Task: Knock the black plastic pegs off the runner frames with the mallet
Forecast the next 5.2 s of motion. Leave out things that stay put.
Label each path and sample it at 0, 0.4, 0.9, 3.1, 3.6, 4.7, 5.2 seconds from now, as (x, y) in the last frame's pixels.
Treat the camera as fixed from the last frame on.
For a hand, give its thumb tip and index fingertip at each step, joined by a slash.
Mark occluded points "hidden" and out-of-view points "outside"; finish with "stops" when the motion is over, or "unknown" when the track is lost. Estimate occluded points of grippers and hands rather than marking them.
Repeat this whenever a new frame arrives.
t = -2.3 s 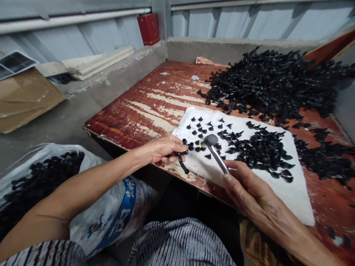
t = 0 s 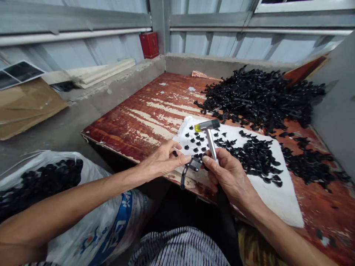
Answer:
mallet with yellow and black tips: (214, 157) (214, 157) (221, 166) hidden (202, 152) (233, 161) (235, 176)
black plastic runner frame: (186, 167) (177, 150) (180, 145) (180, 142) (180, 141) (178, 140) (183, 140)
left hand: (194, 160)/(186, 155) (183, 147)/(178, 147) (181, 144)/(178, 142) (182, 144)/(178, 139) (183, 143)/(178, 139) (181, 138)/(176, 136) (186, 140)/(185, 139)
right hand: (200, 155)/(205, 158) (206, 155)/(205, 164) (215, 166)/(216, 174) unknown

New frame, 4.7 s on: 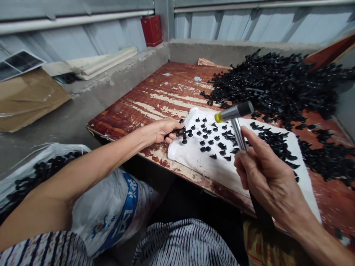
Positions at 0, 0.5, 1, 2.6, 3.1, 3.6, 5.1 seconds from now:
mallet with yellow and black tips: (244, 154) (244, 170) (245, 169) (244, 168) (244, 168) hidden (229, 155)
black plastic runner frame: (183, 132) (188, 133) (192, 152) (196, 158) (197, 160) (201, 162) (192, 157)
left hand: (186, 130)/(181, 128) (192, 132)/(191, 131) (199, 148)/(189, 151) (200, 150)/(193, 157) (202, 150)/(194, 157) (201, 151)/(196, 160) (198, 152)/(189, 153)
right hand: (240, 155)/(236, 128) (242, 172)/(238, 150) (242, 169)/(238, 149) (244, 171)/(238, 149) (245, 170)/(238, 148) unknown

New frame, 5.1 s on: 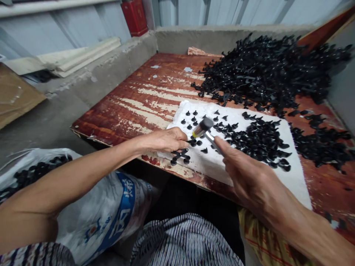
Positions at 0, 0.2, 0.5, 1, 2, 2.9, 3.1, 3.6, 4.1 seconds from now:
mallet with yellow and black tips: (219, 149) (212, 149) (220, 152) (235, 151) (235, 154) (233, 153) stops
black plastic runner frame: (181, 153) (181, 152) (180, 153) (201, 148) (191, 141) stops
left hand: (188, 148)/(177, 149) (188, 148)/(178, 148) (188, 147)/(177, 149) (189, 136)/(179, 147) (189, 139)/(178, 146) (189, 141)/(183, 146) (190, 140)/(183, 145) (190, 141)/(184, 146) (188, 141)/(179, 144)
right hand: (227, 170)/(216, 138) (230, 170)/(215, 138) (226, 161)/(212, 140) (216, 151)/(223, 155) (226, 152)/(224, 161) (224, 151)/(224, 162) (223, 151)/(223, 161) (223, 152)/(222, 162) (223, 154)/(218, 160)

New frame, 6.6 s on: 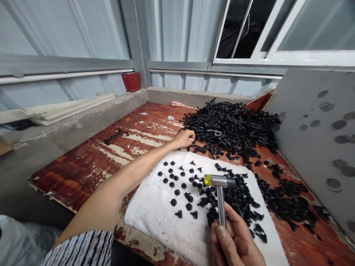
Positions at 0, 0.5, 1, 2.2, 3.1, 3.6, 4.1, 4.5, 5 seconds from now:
mallet with yellow and black tips: hidden (227, 222) hidden (239, 246) (234, 245) (235, 244) (210, 239) (194, 225) (194, 222)
black plastic runner frame: hidden hidden (193, 155) (167, 205) (155, 202) stops
left hand: (191, 139)/(193, 138) (184, 146)/(187, 141) (194, 151)/(193, 152) (178, 204)/(175, 208) (163, 199)/(156, 207) (163, 200)/(156, 206) (162, 200)/(155, 204) (164, 200)/(158, 204) (162, 200)/(159, 206)

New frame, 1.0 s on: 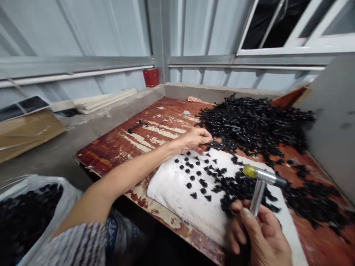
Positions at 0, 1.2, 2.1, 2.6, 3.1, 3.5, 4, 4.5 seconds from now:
mallet with yellow and black tips: hidden (254, 224) (249, 222) (249, 222) (225, 215) (210, 201) (211, 197) (236, 215)
black plastic runner frame: (211, 145) (186, 184) (174, 182) (175, 183) (175, 183) (175, 183) (174, 183) (180, 181)
left hand: (212, 141)/(211, 142) (195, 185)/(193, 187) (180, 180)/(176, 185) (180, 182)/(175, 184) (180, 181)/(175, 183) (181, 182)/(178, 183) (180, 182)/(178, 185) (181, 178)/(177, 186)

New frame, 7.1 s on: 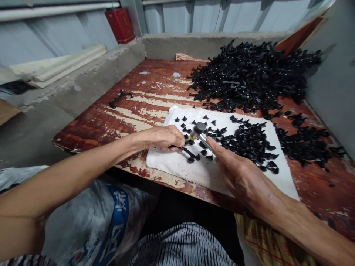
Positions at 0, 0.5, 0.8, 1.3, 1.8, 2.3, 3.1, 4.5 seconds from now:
mallet with yellow and black tips: (213, 150) (228, 150) (235, 156) (227, 171) (237, 175) (245, 176) (229, 165) (247, 172)
black plastic runner frame: (185, 148) (193, 158) (203, 156) (190, 156) (187, 149) (190, 164) (201, 185) (190, 164)
left hand: (185, 149)/(175, 151) (191, 158)/(177, 159) (186, 142)/(180, 142) (198, 147)/(198, 151) (191, 143)/(192, 142) (199, 153)/(198, 160) (221, 186)/(212, 185) (203, 153)/(197, 157)
right hand: (221, 166)/(213, 137) (210, 152)/(209, 148) (216, 152)/(219, 157) (218, 156)/(217, 164) (231, 162)/(228, 167) (240, 168)/(234, 171) (213, 161)/(218, 166) (234, 169)/(233, 165)

